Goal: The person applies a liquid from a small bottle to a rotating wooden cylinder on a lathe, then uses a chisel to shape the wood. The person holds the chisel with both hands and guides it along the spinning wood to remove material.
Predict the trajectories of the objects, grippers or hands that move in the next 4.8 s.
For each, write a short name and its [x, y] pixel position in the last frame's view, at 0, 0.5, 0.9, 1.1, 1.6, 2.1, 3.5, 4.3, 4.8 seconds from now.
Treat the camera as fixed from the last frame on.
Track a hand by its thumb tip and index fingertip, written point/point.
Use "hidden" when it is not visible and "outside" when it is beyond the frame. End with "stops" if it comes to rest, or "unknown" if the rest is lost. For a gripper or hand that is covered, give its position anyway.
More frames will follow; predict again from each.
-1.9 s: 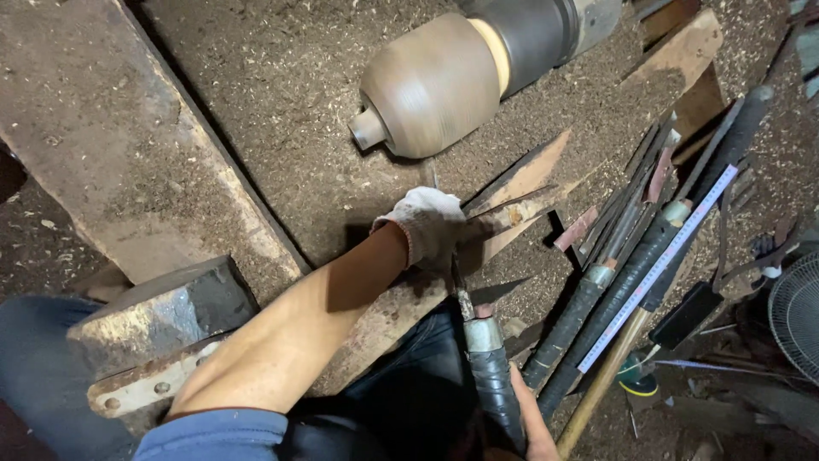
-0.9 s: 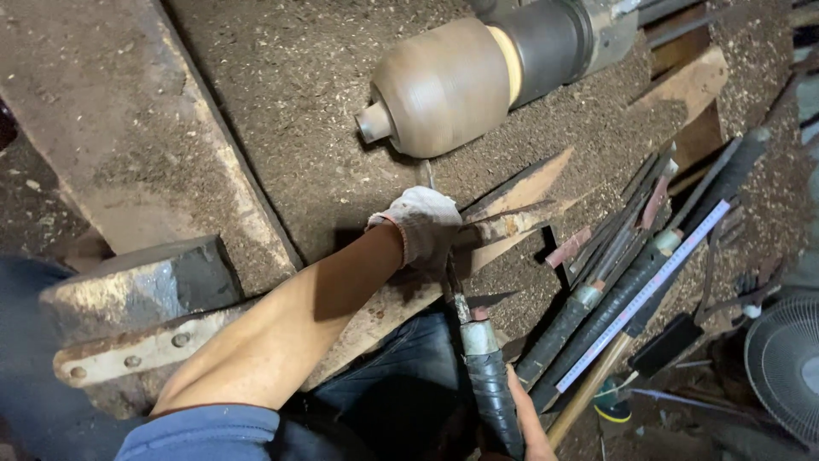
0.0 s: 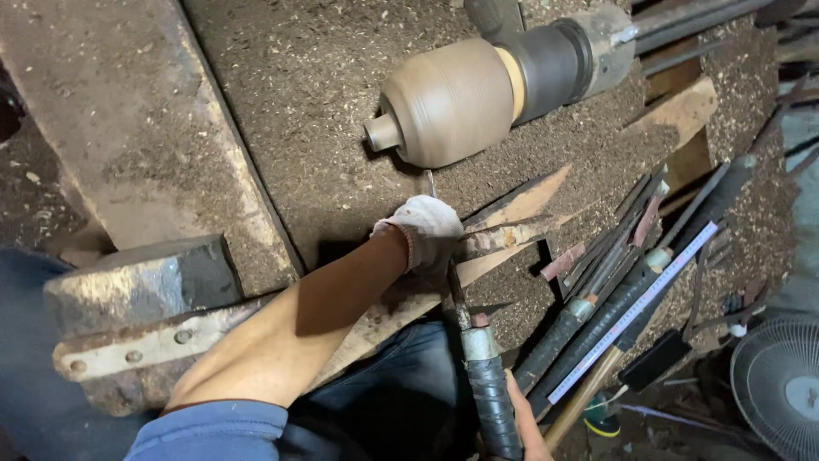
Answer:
long chisel with black-wrapped handle: [477, 343] [465, 349] [472, 347] [477, 346] [484, 334] [466, 339] [421, 344] [432, 340] [435, 331]
left hand: [440, 270]/[438, 247] [435, 275]/[430, 251] [438, 270]/[435, 248] [436, 264]/[435, 244] [441, 248]/[438, 238] [436, 233]/[433, 217] [397, 259]/[413, 217] [422, 226]/[417, 216] [414, 249]/[414, 229]
right hand: [504, 385]/[494, 376] [472, 434]/[492, 384] [489, 427]/[500, 381] [495, 423]/[505, 378] [515, 371]/[496, 364] [482, 410]/[490, 373] [421, 424]/[440, 390] [459, 376]/[434, 382] [458, 381]/[440, 368]

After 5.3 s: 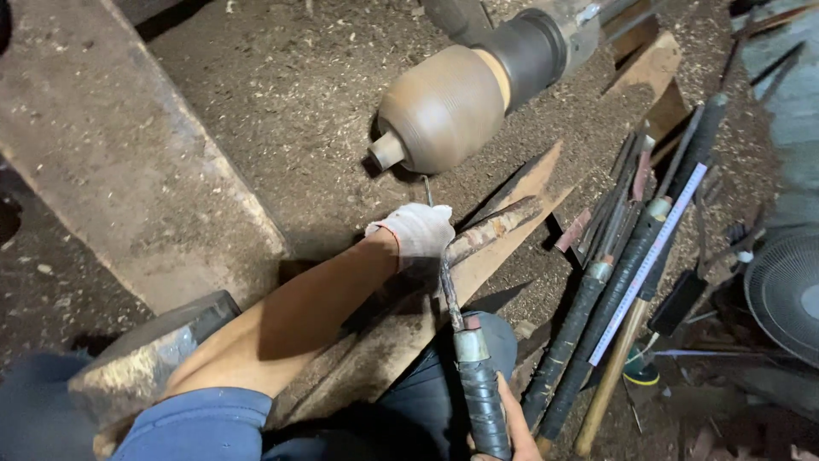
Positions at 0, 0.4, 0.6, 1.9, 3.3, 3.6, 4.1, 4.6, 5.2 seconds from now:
left hand: [438, 253]/[436, 235] [428, 295]/[434, 243] [426, 293]/[431, 246] [439, 231]/[435, 221] [433, 278]/[427, 239] [426, 291]/[426, 239] [426, 279]/[423, 237] [433, 282]/[429, 240] [432, 256]/[433, 238]
right hand: [476, 441]/[500, 374] [451, 459]/[487, 384] [449, 457]/[484, 385] [509, 362]/[488, 371] [513, 380]/[486, 387] [505, 392]/[479, 399] [503, 381]/[482, 389] [505, 368]/[486, 372] [510, 400]/[493, 373]

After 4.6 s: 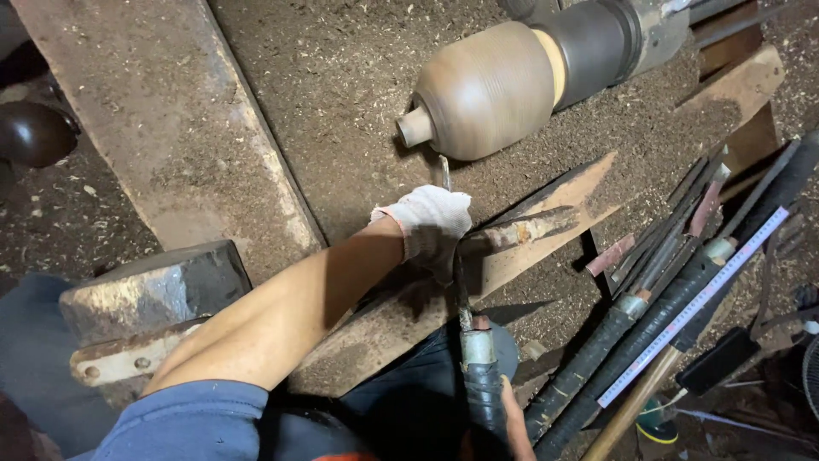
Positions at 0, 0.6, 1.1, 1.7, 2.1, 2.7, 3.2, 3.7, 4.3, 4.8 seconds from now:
long chisel with black-wrapped handle: [477, 346] [473, 336] [488, 352] [481, 339] [471, 336] [469, 335] [476, 330] [472, 328] [458, 325] [471, 349]
left hand: [441, 279]/[447, 234] [446, 252]/[451, 233] [454, 276]/[467, 237] [454, 263]/[448, 237] [447, 268]/[446, 242] [448, 264]/[447, 237] [444, 247]/[446, 229] [442, 239]/[441, 226] [434, 260]/[436, 228] [457, 242]/[467, 218]
right hand: [506, 381]/[486, 380] [501, 416]/[490, 385] [517, 460]/[537, 389] outside/[507, 383] outside/[486, 387] outside/[485, 391] outside/[507, 379] [496, 459]/[504, 380] [456, 457]/[472, 378] outside/[501, 403]

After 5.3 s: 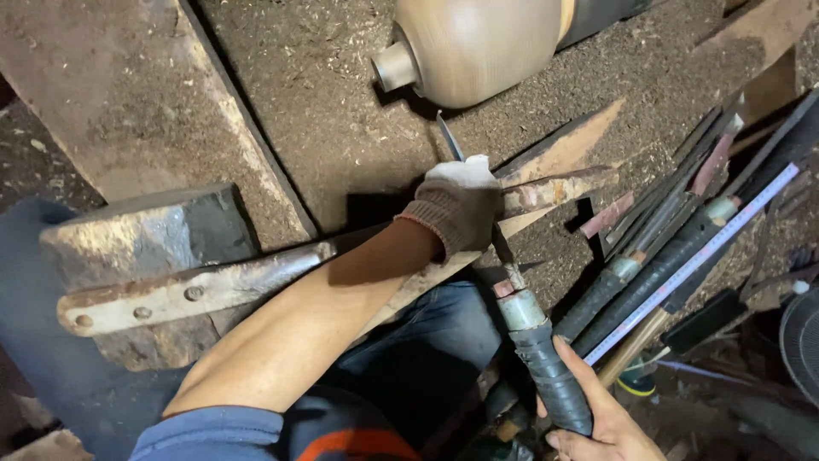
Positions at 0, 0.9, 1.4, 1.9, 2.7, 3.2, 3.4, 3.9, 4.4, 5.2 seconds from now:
long chisel with black-wrapped handle: [521, 310] [491, 312] [503, 312] [521, 308] [494, 317] [494, 346] [493, 356] [563, 415] outside [369, 391]
metal bar tool rest on a block: [239, 280] [239, 280] [239, 280] [239, 280] [239, 280] [239, 280] [159, 255] [184, 228] [150, 105] [147, 98]
left hand: [483, 222]/[479, 205] [475, 232]/[476, 195] [479, 232]/[472, 202] [480, 236]/[471, 210] [487, 219]/[488, 192] [385, 274]/[379, 213] [299, 283]/[308, 257] [319, 274]/[312, 256] [291, 169]/[299, 153] [259, 180]/[293, 141]
right hand: [554, 444]/[556, 348] [495, 430]/[504, 356] [514, 429]/[523, 356] [540, 426]/[547, 354] [484, 442]/[508, 363] unknown

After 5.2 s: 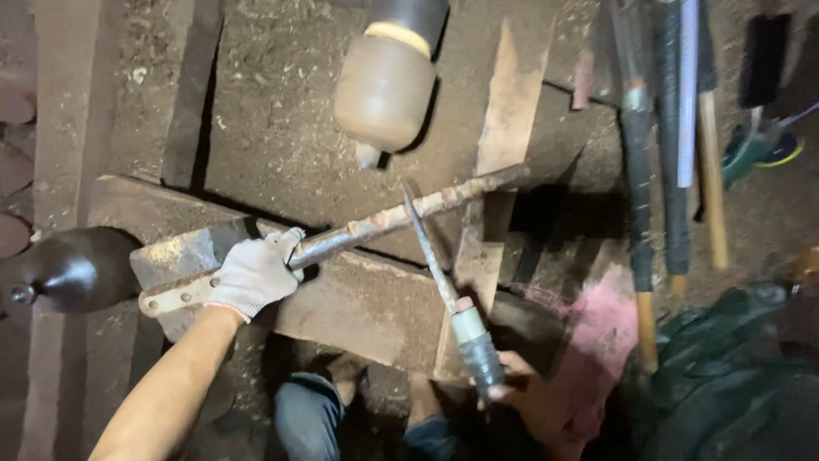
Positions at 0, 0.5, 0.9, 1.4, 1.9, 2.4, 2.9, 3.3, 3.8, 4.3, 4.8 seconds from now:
long chisel with black-wrapped handle: [467, 324] [483, 309] [467, 279] [459, 268] [464, 261] [470, 260] [461, 266] [459, 268] [470, 262] [475, 260] [477, 260]
metal bar tool rest on a block: [220, 279] [282, 267] stops
left hand: [296, 266]/[297, 232] [391, 220]/[419, 184] [420, 200]/[430, 172] [416, 195]/[418, 176] [415, 195]/[413, 181] stops
right hand: [495, 386]/[478, 358] [503, 392]/[505, 326] [484, 373]/[486, 299] [480, 346]/[478, 280] [488, 331]/[485, 272] [498, 325]/[489, 271] [480, 342]/[481, 280] [482, 351]/[483, 283] [501, 336]/[494, 272] [511, 330]/[498, 267] [514, 329]/[501, 266]

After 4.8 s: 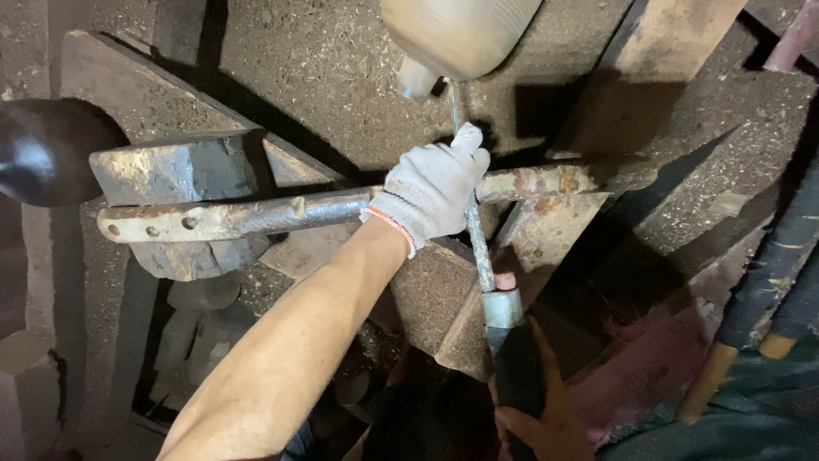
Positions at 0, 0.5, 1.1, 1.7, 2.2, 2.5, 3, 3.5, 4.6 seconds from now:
long chisel with black-wrapped handle: [502, 307] [481, 311] [474, 307] [491, 307] [498, 308] [500, 310] [493, 312] [466, 315] [497, 319]
left hand: [467, 184]/[469, 167] [458, 193]/[470, 175] [457, 185]/[473, 163] [456, 188]/[463, 172] [457, 188]/[462, 170] [467, 172]/[462, 155] [460, 190]/[465, 176] [445, 200]/[462, 176] [463, 198]/[466, 182]
right hand: [504, 410]/[532, 321] [466, 413]/[510, 328] [454, 412]/[502, 326] [485, 412]/[521, 321] [499, 411]/[530, 319] [502, 410]/[535, 320] [488, 417]/[529, 329] [443, 421]/[497, 335] [495, 422]/[530, 334]

